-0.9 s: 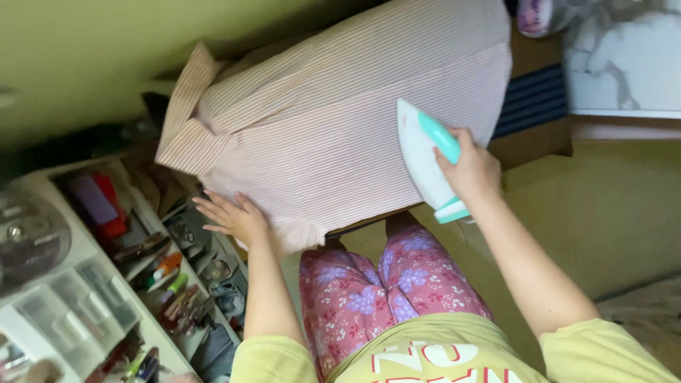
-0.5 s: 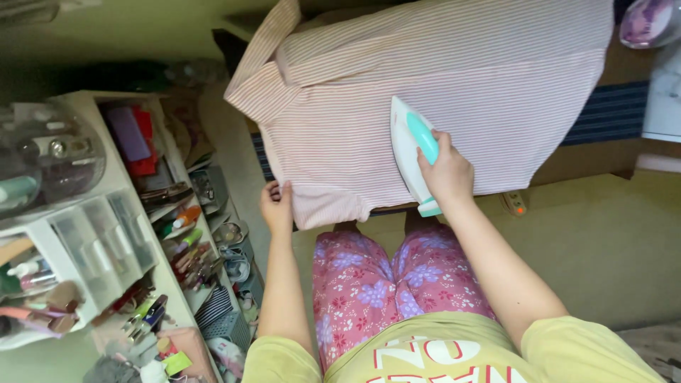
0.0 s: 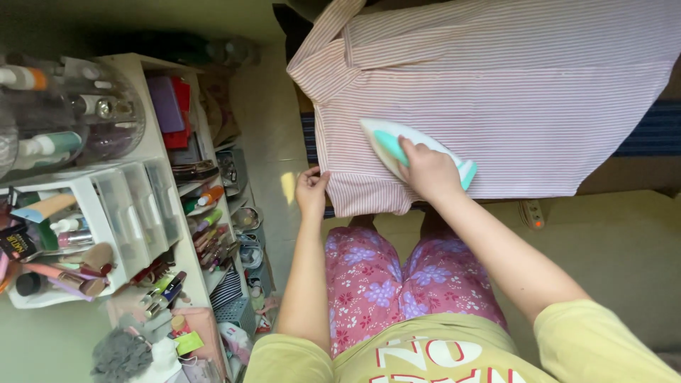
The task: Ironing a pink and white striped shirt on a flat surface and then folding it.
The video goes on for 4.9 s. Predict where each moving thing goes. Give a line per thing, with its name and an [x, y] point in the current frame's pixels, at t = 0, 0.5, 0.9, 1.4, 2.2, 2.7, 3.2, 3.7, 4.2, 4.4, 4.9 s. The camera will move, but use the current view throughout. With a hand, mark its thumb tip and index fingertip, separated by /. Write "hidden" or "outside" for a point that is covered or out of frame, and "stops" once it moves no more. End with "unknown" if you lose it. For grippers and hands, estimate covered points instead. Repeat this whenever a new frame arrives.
white and turquoise iron: [413, 154] [391, 158] [384, 146] [385, 133] [460, 175] [547, 184] [633, 194] [583, 175] [625, 143] [650, 143] [667, 154]
left hand: [327, 173]/[319, 169] [320, 173]/[317, 172] [319, 174]/[316, 173] [319, 173]/[315, 173] [319, 172]/[314, 171] [328, 172]/[319, 166] [335, 176]/[319, 162] [402, 135]/[383, 114] [401, 115]/[375, 101] stops
right hand: [402, 161]/[406, 136] [382, 172]/[370, 148] [374, 160]/[362, 139] [375, 150]/[365, 127] [454, 187]/[449, 161] [557, 183]/[573, 166] [651, 190]/[675, 185] [593, 179]/[613, 169] [632, 141]/[655, 137] [660, 139]/outside outside

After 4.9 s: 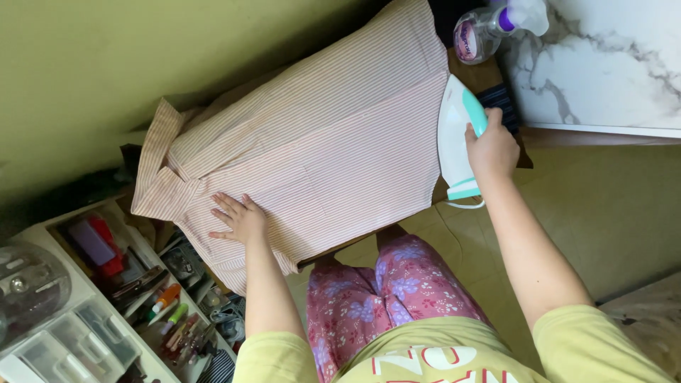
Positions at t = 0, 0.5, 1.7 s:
white and turquoise iron: [462, 134] [476, 140] [548, 101]
left hand: [243, 197]/[218, 194] [247, 201]/[219, 196] [226, 253]/[217, 263]
right hand: [469, 126]/[486, 114] [484, 130]/[503, 119] [544, 124]/[564, 117]

